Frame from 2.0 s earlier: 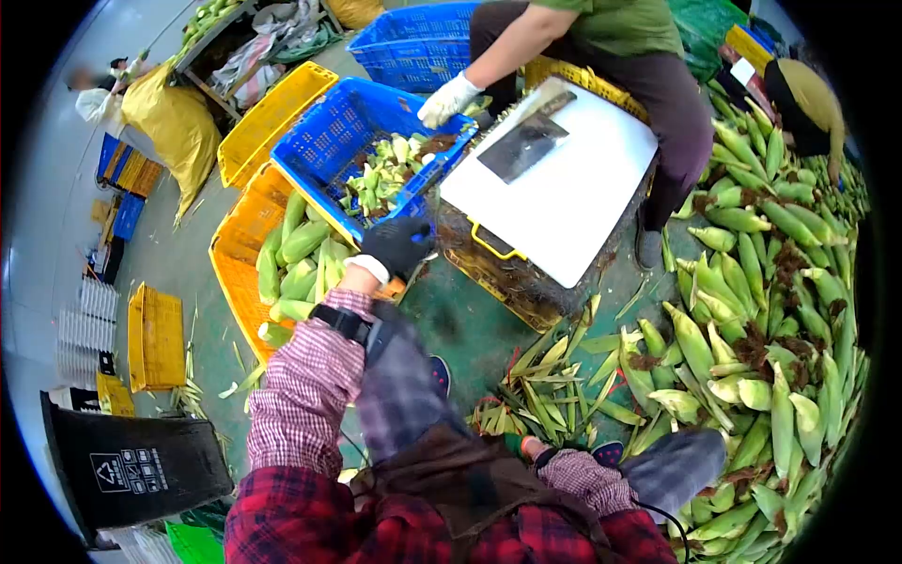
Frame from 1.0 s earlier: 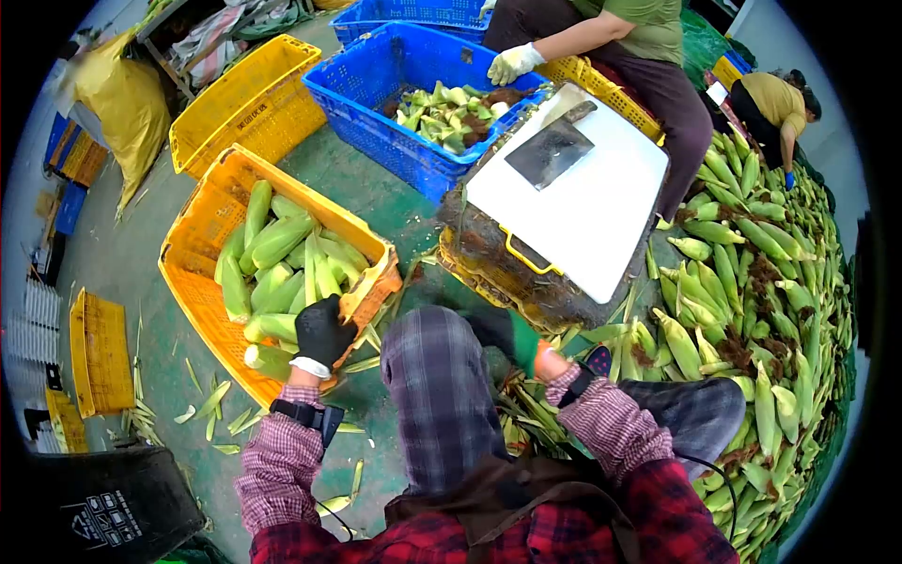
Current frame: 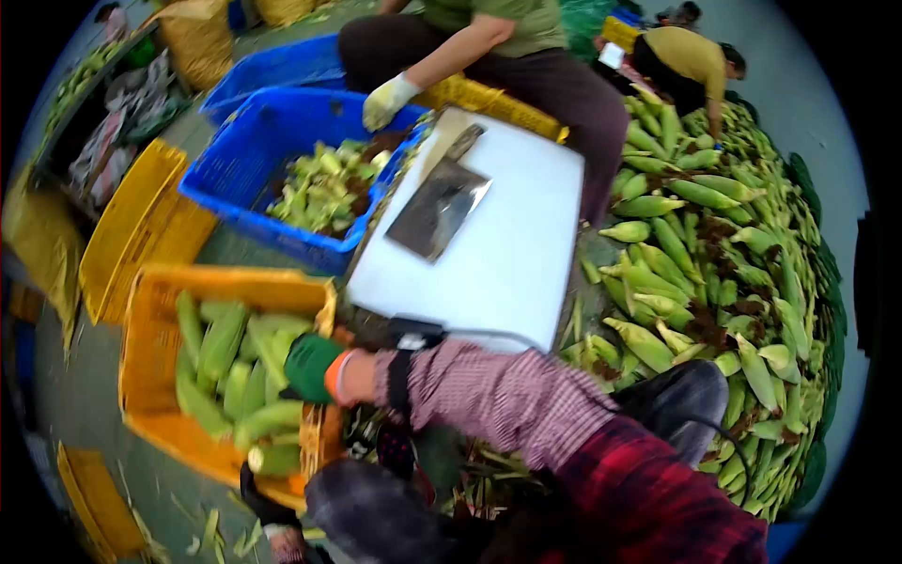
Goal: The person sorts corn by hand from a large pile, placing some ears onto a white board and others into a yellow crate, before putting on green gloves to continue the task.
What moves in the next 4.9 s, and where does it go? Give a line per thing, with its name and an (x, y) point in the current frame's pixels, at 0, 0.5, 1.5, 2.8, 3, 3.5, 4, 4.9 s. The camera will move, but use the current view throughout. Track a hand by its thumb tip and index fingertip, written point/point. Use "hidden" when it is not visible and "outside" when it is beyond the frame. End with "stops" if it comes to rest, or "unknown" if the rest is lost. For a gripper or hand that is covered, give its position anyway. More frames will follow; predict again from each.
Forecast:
orange-yellow crate of trimmed corn: (230, 381) (221, 340) (255, 362) (764, 506) stops
green ear of corn: hidden hidden (825, 450) (825, 450) (817, 447) (824, 450) (670, 269) (685, 359)
left hand: (243, 465)/(255, 447) (223, 403)/(231, 392) (224, 359)/(203, 345) (680, 371)/(700, 342) (664, 363)/(686, 335) (697, 391)/(705, 362) (666, 311)/(665, 269) (631, 353)/(641, 307)
right hand: (288, 393)/(307, 376) (308, 365)/(305, 343) (730, 445)/(732, 433) (737, 535)/(736, 526) (770, 419)/(761, 418) (738, 438)/(758, 425) (749, 431)/(754, 430) outside

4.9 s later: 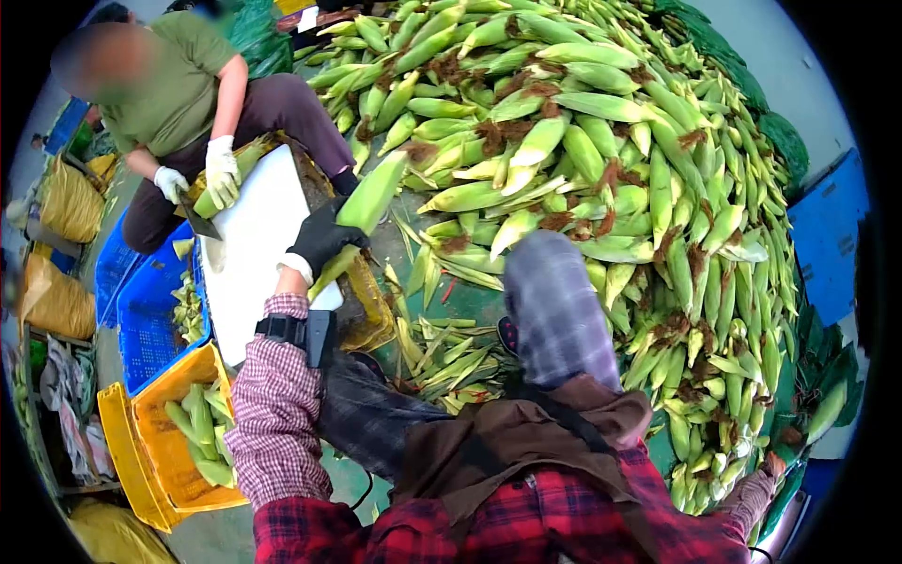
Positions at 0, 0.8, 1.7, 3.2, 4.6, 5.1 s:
green ear of corn: (359, 214) (280, 213) (275, 154) hidden hidden hidden
green ear of corn: (584, 155) (584, 155) (646, 272) hidden hidden hidden
green ear of corn: hidden hidden (621, 242) (807, 279) hidden hidden
green ear of corn: hidden hidden (602, 183) (602, 183) (302, 223) (248, 165)
green ear of corn: hidden hidden (585, 168) (585, 168) (533, 194) (471, 163)
left hand: (361, 240)/(351, 203) (266, 238)/(246, 202) (430, 233)/(443, 188) (422, 217)/(432, 173) (287, 247)/(286, 186) (428, 237)/(417, 172)
right hand: (722, 390)/(730, 378) (588, 181)/(596, 183) (689, 298)/(686, 281) (770, 328)/(768, 315) (543, 154)/(560, 155) (488, 161)/(476, 164)

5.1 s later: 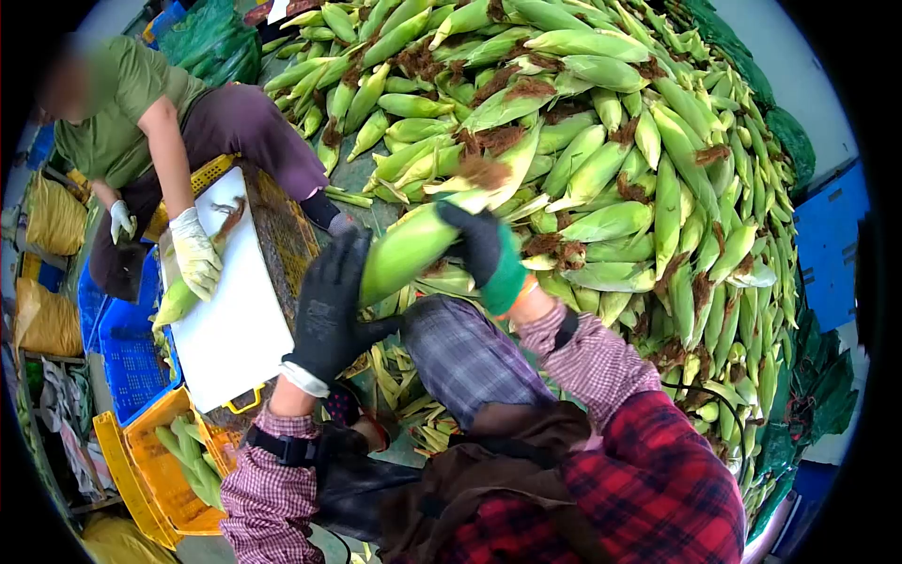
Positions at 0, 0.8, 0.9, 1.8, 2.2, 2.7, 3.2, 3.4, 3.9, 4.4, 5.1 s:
green ear of corn: (416, 243) (219, 304) (216, 293) (216, 293) (216, 293) (216, 293) (216, 293) (216, 293) (216, 293) hidden hidden
green ear of corn: (510, 166) (462, 214) (422, 236) (259, 289) (240, 414) stops
green ear of corn: hidden hidden hidden (629, 278) (581, 261) (306, 263) (278, 301) (267, 304) (163, 244) stops
green ear of corn: hidden hidden hidden hidden hidden (708, 275) (708, 275) (664, 266) (386, 268) (280, 314) (252, 293)
left hand: (378, 310)/(355, 235) (247, 304)/(227, 264) (287, 290)/(268, 250) (234, 329)/(211, 292) (334, 299)/(315, 247) (288, 310)/(272, 258) (270, 350)/(249, 311) (259, 345)/(239, 312) (301, 311)/(279, 256) (270, 345)/(248, 310) (241, 335)/(216, 296)
right hand: (453, 205)/(440, 204) (480, 242)/(451, 216) (450, 275)/(410, 234) (590, 281)/(587, 264) (594, 260)/(597, 228) (554, 242)/(548, 226) (599, 221)/(583, 221) (599, 267)/(578, 255) (440, 298)/(459, 253) (497, 158)/(482, 152) (513, 162)/(506, 149)

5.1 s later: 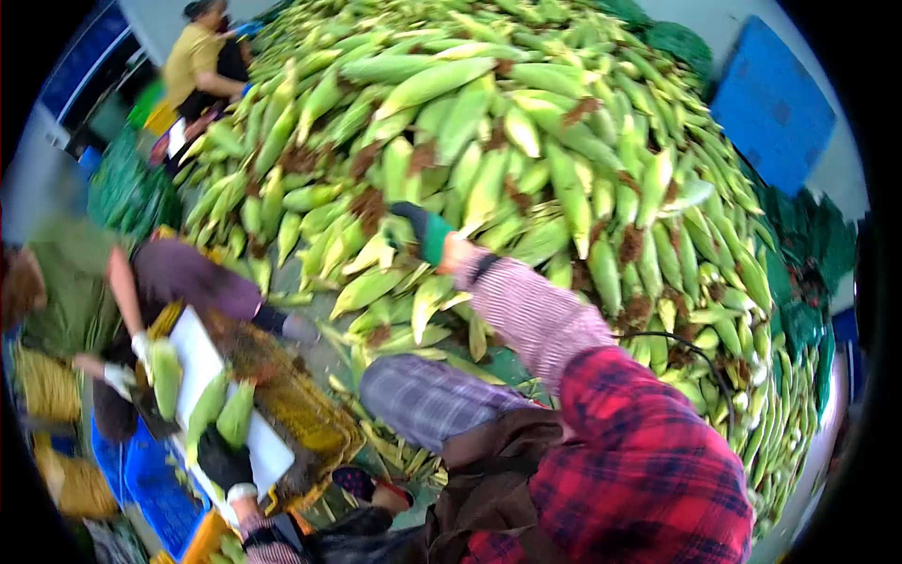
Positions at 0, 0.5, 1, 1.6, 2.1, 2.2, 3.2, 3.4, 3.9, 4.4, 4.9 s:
green ear of corn: (235, 413) (216, 421) (216, 421) (216, 421) (216, 421) (216, 421) (216, 421) (216, 421) (216, 421) hidden hidden
green ear of corn: (399, 172) (312, 363) (251, 424) (247, 410) (217, 449) stops
green ear of corn: (462, 120) (462, 120) (462, 120) (431, 150) (343, 299) (316, 337) (247, 422) (249, 425) (227, 441) (220, 480) (220, 480)
green ear of corn: hidden hidden hidden hidden hidden hidden (355, 175) (313, 255) (250, 438) (226, 447) (247, 441)
left hand: (241, 450)/(208, 424) (296, 398)/(277, 356) (252, 456)/(223, 425) (247, 448)/(221, 424) (246, 420)/(204, 393) (279, 410)/(221, 377) (263, 465)/(229, 436) (263, 469)/(231, 439) (228, 478)/(199, 461) (248, 465)/(213, 442) (258, 476)/(226, 440)
right hand: (393, 223)/(385, 213) (355, 371)/(341, 343) (438, 138)/(464, 119) (452, 149)/(450, 132) (384, 234)/(384, 235) (344, 270)/(347, 272) (402, 184)/(396, 194) (378, 277)/(366, 292) (314, 480)/(305, 481) (273, 512)/(274, 509) (419, 271)/(414, 250)

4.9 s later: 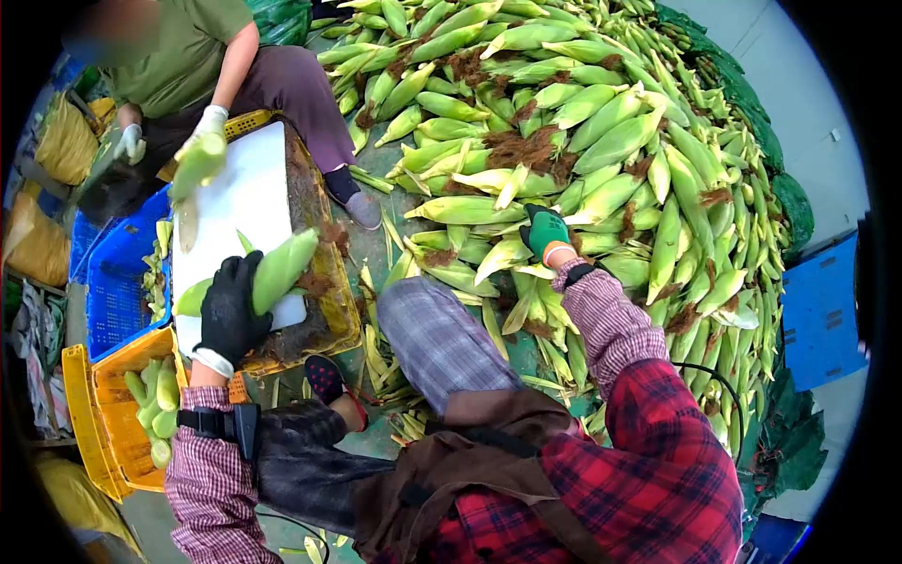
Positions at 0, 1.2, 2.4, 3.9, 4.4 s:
green ear of corn: (279, 271) (454, 146) stops
green ear of corn: (465, 210) (334, 225) (240, 243) (317, 156) (317, 156)
green ear of corn: hidden (628, 274) (650, 297) (768, 527) hidden
left hand: (263, 315)/(258, 257) (255, 258)/(249, 204) (272, 257)/(268, 214) (363, 235)/(376, 193) (375, 246)/(393, 204)
right hand: (521, 226)/(526, 205) (385, 250)/(375, 259) (654, 347)/(660, 333) (722, 430)/(726, 425) (608, 341)/(616, 337)

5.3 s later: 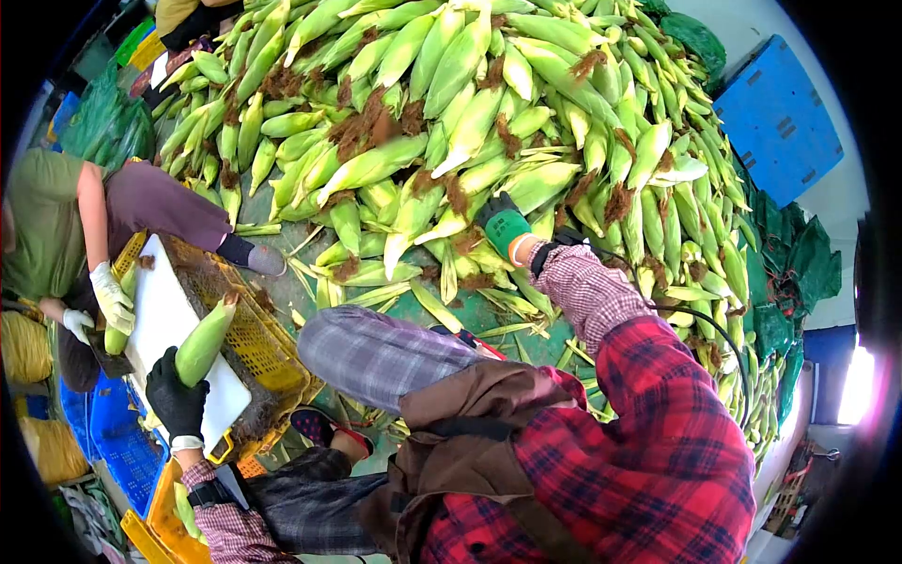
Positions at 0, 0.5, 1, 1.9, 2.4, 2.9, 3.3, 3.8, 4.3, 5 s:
green ear of corn: (204, 343) (168, 337) (119, 309) (119, 309) (119, 309) (119, 309) hidden hidden hidden hidden
green ear of corn: (536, 186) (483, 180) (264, 286) (175, 333) (114, 310) stops
pale green ear of corn: hidden hidden (564, 226) (492, 233) (329, 237) (198, 312) (185, 309) (195, 320) (190, 324) (159, 344)
green ear of corn: hidden hidden hidden hidden hidden hidden hidden (571, 107) (496, 169) (255, 302)
left hand: (198, 386)/(173, 349) (170, 365)/(142, 342) (256, 322)/(216, 278) (185, 376)/(153, 334) (255, 298)/(234, 262) (200, 287)/(208, 268) (198, 353)/(168, 315) (194, 364)/(172, 324) (182, 357)/(168, 322) (242, 342)/(216, 295)
right hand: (488, 223)/(488, 216) (478, 196)/(475, 169) (319, 272)/(312, 226) (494, 276)/(504, 251) (395, 295)/(403, 218) (391, 237)/(388, 205) (598, 138)/(597, 138) (567, 128)/(585, 130) (546, 220)/(560, 193) (323, 264)/(314, 229)

